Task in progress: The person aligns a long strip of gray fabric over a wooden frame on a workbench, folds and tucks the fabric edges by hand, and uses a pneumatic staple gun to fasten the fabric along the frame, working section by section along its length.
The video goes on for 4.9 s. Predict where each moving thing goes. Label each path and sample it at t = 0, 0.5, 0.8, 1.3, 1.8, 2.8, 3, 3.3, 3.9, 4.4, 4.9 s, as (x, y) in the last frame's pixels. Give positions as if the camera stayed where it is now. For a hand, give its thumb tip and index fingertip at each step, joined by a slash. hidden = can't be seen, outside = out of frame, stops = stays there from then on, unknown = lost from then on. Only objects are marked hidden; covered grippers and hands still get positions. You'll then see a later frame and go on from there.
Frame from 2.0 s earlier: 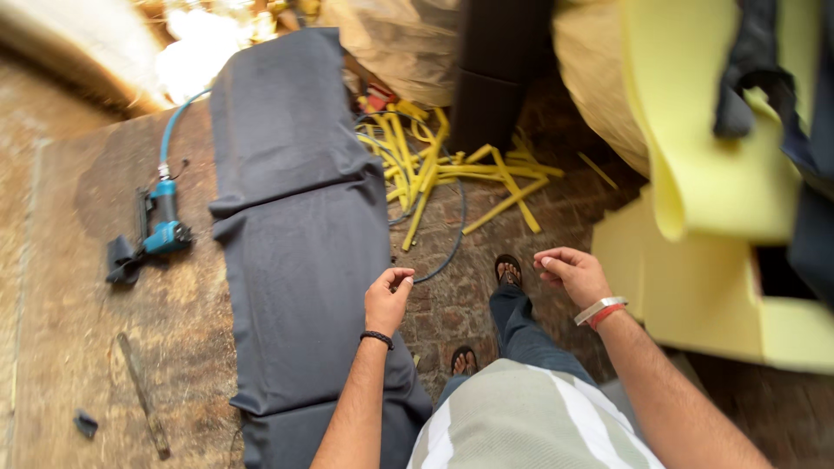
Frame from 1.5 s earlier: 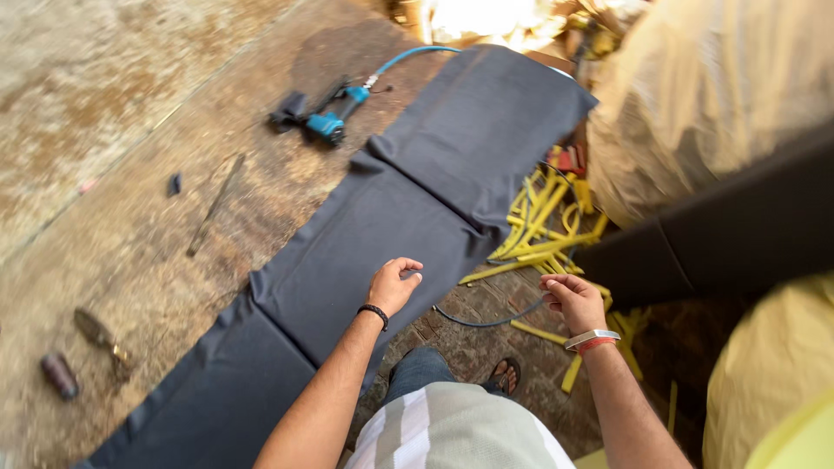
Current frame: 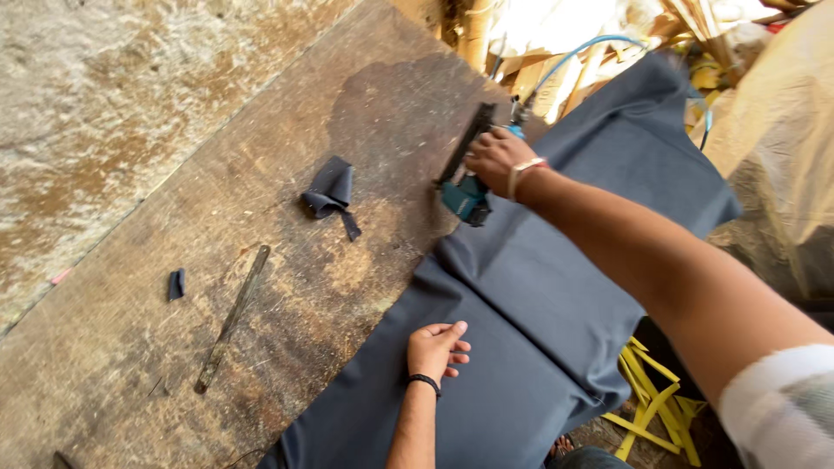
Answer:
blue pneumatic staple gun: (474, 169) (648, 305) (596, 379) outside outside (489, 318) (502, 336) (493, 433) stops
long wooden panel covered in gray fabric: (365, 430) (365, 430) (365, 430) (365, 430) (357, 440) (385, 432) (386, 428) (402, 423) (437, 421) (431, 410) (395, 394)
left hand: (463, 324)/(461, 330) (457, 352)/(453, 346) outside/(432, 463) outside outside outside outside outside outside (391, 461)/(387, 459) outside/(336, 457)
right hand: (487, 173)/(478, 167) (660, 329)/(653, 309) (593, 422)/(585, 392) outside outside (484, 335)/(490, 312) (477, 340)/(473, 318) (446, 451)/(437, 422) outside outside (396, 449)/(397, 461)

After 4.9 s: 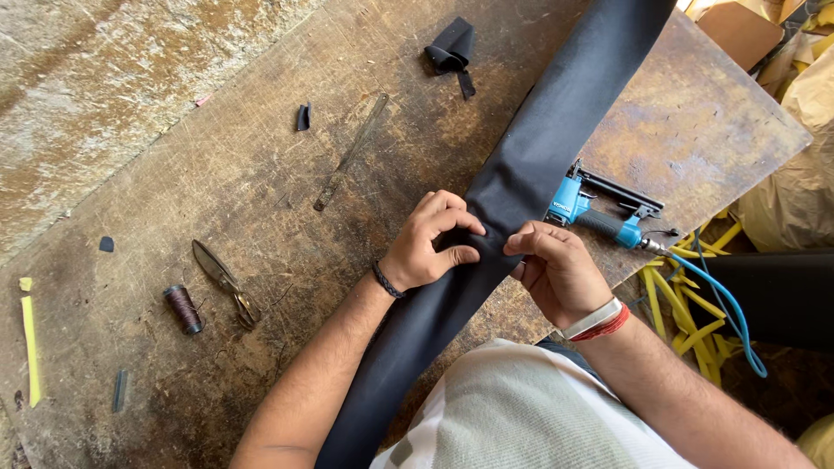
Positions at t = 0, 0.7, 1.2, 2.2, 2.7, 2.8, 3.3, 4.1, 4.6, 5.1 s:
long wooden panel covered in gray fabric: (493, 234) (479, 230) (509, 254) (530, 269) (525, 261) (523, 257) (528, 245) (532, 259) (536, 269) (526, 266)
left hand: (476, 246)/(472, 232) (462, 213)/(455, 216) (497, 258)/(488, 244) (514, 257)/(509, 253) (491, 249)/(504, 238) (493, 245)/(505, 236) (504, 255)/(511, 229) (504, 264)/(512, 231) (505, 268)/(512, 240) (520, 255)/(527, 244)
right hand: (521, 238)/(523, 244) (495, 208)/(482, 223) (522, 263)/(512, 242) (547, 277)/(554, 278) (546, 262)/(537, 257) (532, 260)/(530, 251) (534, 247)/(535, 238) (548, 273)/(547, 265) (568, 292)/(563, 279) (541, 280)/(539, 258)

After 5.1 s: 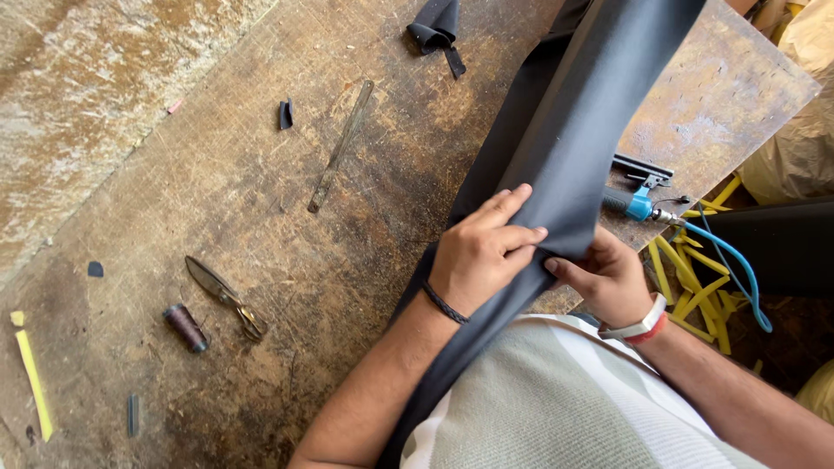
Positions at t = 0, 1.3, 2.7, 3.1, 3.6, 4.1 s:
blue pneumatic staple gun: (631, 191) (631, 191) (631, 191) (631, 191) (634, 207) (745, 340)
long wooden panel covered in gray fabric: (534, 248) (413, 209) (455, 214) (449, 209) (442, 206) (442, 212)
left hand: (532, 240)/(539, 228) (374, 182)/(393, 184) (472, 202)/(427, 165) (448, 199)/(420, 181) (445, 202)/(407, 170) (413, 205)/(397, 156)
right hand: (553, 262)/(549, 239) (412, 196)/(407, 199) (457, 206)/(448, 196) (481, 209)/(475, 201) (543, 201)/(546, 163) (492, 240)/(494, 234)

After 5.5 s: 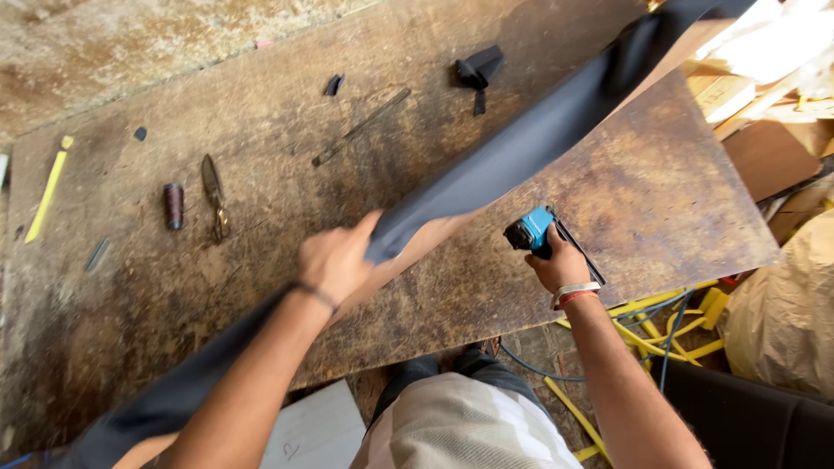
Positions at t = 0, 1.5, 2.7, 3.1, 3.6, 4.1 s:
long wooden panel covered in gray fabric: (384, 248) (484, 232) (477, 244) (474, 244) (459, 217) (403, 188)
left hand: (371, 260)/(372, 216) (555, 200)/(578, 154) (589, 189)/(596, 182) (556, 231)/(593, 172) (519, 199)/(524, 121) (467, 109)/(481, 119)
right hand: (525, 257)/(551, 221) (576, 224)/(602, 193) (586, 235)/(607, 218) (595, 232)/(607, 212) (546, 175)/(547, 157) (487, 134)/(493, 111)

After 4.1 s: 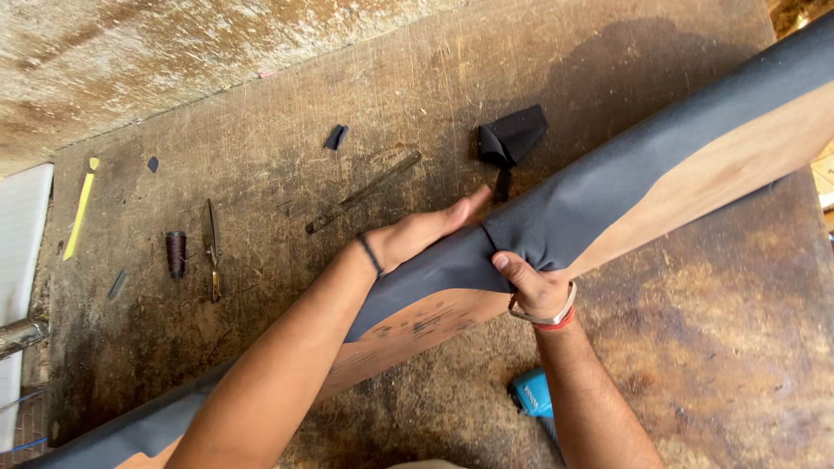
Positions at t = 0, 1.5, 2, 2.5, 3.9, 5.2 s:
blue pneumatic staple gun: (537, 401) (537, 401) (581, 406) (601, 359) (606, 373) (559, 406)
long wooden panel covered in gray fabric: (378, 326) (420, 330) (413, 346) (407, 345) (421, 347) (333, 371)
left hand: (474, 229)/(500, 227) (534, 243)/(531, 184) (534, 250)/(533, 191) (532, 255)/(532, 194) (546, 273)/(540, 215) (298, 400)/(269, 371)
right hand: (500, 258)/(514, 224) (532, 254)/(533, 241) (547, 414)/(588, 382) (577, 363)/(592, 349) (590, 351)/(606, 326) (378, 356)/(374, 328)

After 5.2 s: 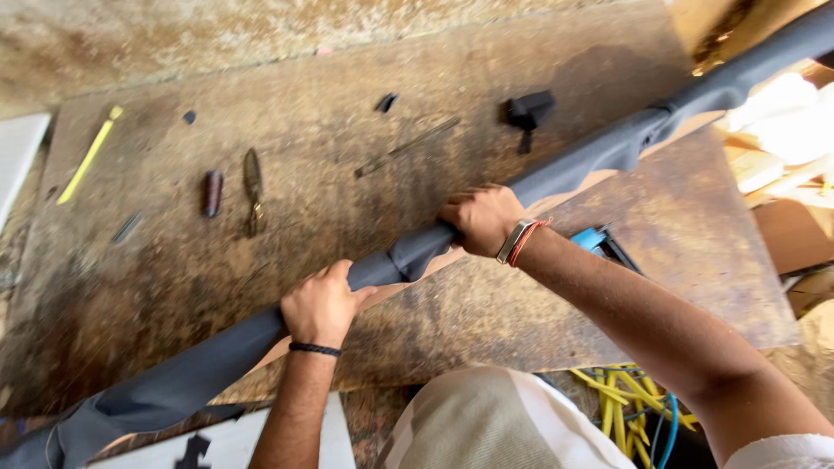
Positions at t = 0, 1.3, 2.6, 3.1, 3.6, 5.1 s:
blue pneumatic staple gun: (602, 250) (473, 265) (431, 330) stops
long wooden panel covered in gray fabric: (410, 261) (429, 219) (365, 309) (333, 324) (308, 307) (328, 305)
left hand: (373, 291)/(347, 267) (350, 273)/(328, 254) (314, 328)/(322, 323) (299, 343)/(308, 338) (294, 353)/(301, 340) (220, 373)/(216, 377)
right hand: (453, 244)/(450, 221) (484, 296)/(482, 273) (314, 365)/(332, 343) (282, 392)/(317, 380) (251, 377)/(260, 354) (298, 352)/(310, 327)

